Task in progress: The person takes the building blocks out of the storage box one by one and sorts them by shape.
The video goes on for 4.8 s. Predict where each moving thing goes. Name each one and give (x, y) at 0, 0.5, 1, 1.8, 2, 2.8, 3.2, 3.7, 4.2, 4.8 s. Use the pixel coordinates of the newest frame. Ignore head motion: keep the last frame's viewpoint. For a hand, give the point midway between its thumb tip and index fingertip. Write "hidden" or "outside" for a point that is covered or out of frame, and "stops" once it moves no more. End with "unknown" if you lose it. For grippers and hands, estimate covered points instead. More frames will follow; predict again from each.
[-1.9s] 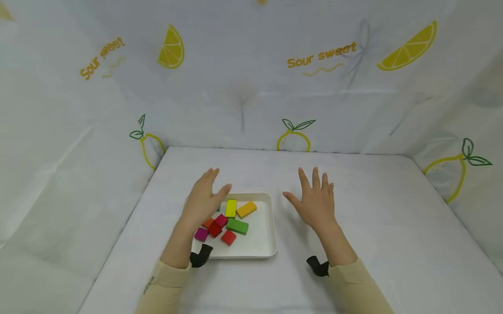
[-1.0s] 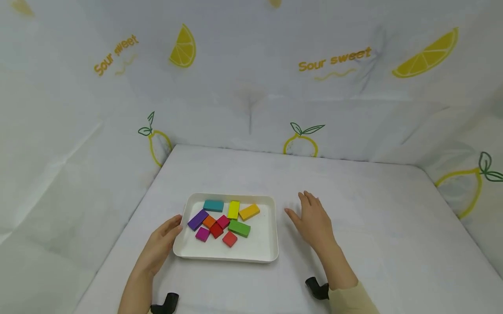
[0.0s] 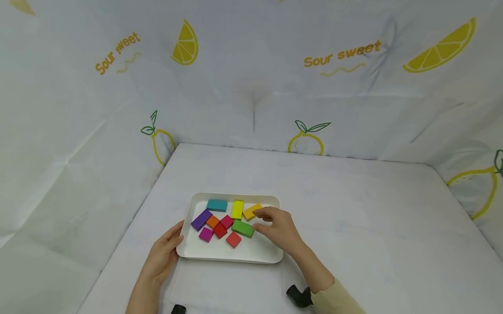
green rectangular block: (243, 229) (242, 227) (244, 228) (259, 212) (276, 196) (292, 188) (293, 194) stops
right hand: (259, 221) (248, 228) (250, 231) (267, 215) (285, 199) (301, 190) (302, 198) stops

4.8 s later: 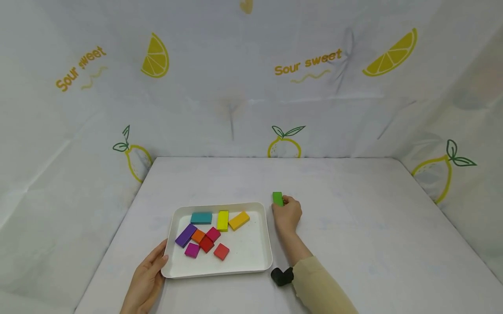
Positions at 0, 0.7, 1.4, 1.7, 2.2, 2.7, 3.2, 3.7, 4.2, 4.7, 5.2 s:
orange-yellow rectangular block: (239, 221) (239, 221) (239, 221) (239, 219) (239, 219) (238, 219) (238, 220) (238, 220) (239, 220) (242, 216) (268, 198)
right hand: (285, 202) (277, 195) (245, 213) (242, 215) (242, 218) (242, 218) (242, 218) (243, 219) (245, 218) (247, 214) (275, 198)

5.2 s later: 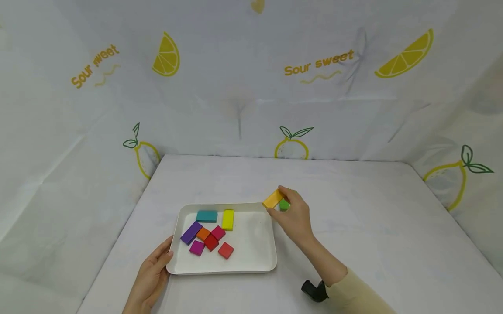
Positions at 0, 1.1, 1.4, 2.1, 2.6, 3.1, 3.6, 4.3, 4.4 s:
orange-yellow rectangular block: (273, 199) (299, 199) (298, 201) stops
right hand: (281, 199) (304, 199) (304, 201) (301, 201) (300, 200) (301, 201) (300, 201) (267, 196) (257, 202)

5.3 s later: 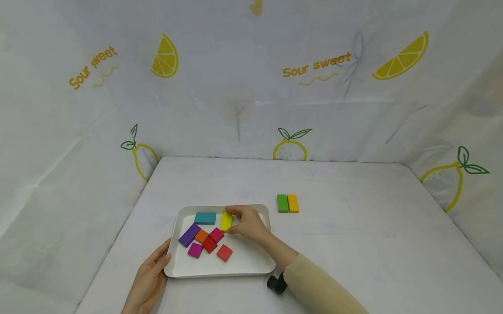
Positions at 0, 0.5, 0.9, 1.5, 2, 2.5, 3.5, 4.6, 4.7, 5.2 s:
bright yellow rectangular block: (226, 222) (227, 222) (228, 222) (228, 223) (231, 218) (277, 202) (306, 203) stops
right hand: (230, 221) (232, 220) (233, 221) (232, 223) (237, 218) (284, 202) (314, 202) (310, 202) stops

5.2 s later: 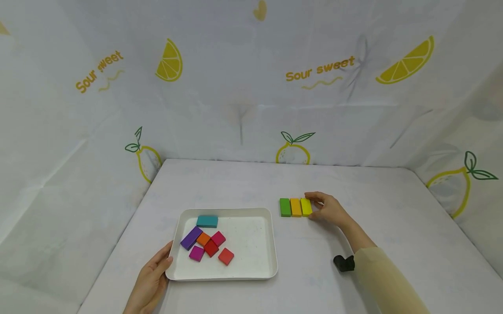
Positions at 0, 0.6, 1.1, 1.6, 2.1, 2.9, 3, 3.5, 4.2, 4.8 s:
right hand: (313, 206) (313, 206) (313, 196) (275, 200) (234, 215) (219, 220) stops

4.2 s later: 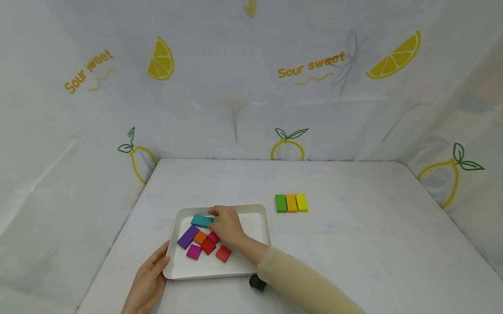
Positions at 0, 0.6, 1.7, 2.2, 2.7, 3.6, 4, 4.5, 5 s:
teal rectangular block: (202, 221) (202, 219) (213, 213) (252, 192) (308, 188) (314, 201) stops
right hand: (213, 218) (212, 219) (226, 213) (265, 195) (321, 193) (325, 205) stops

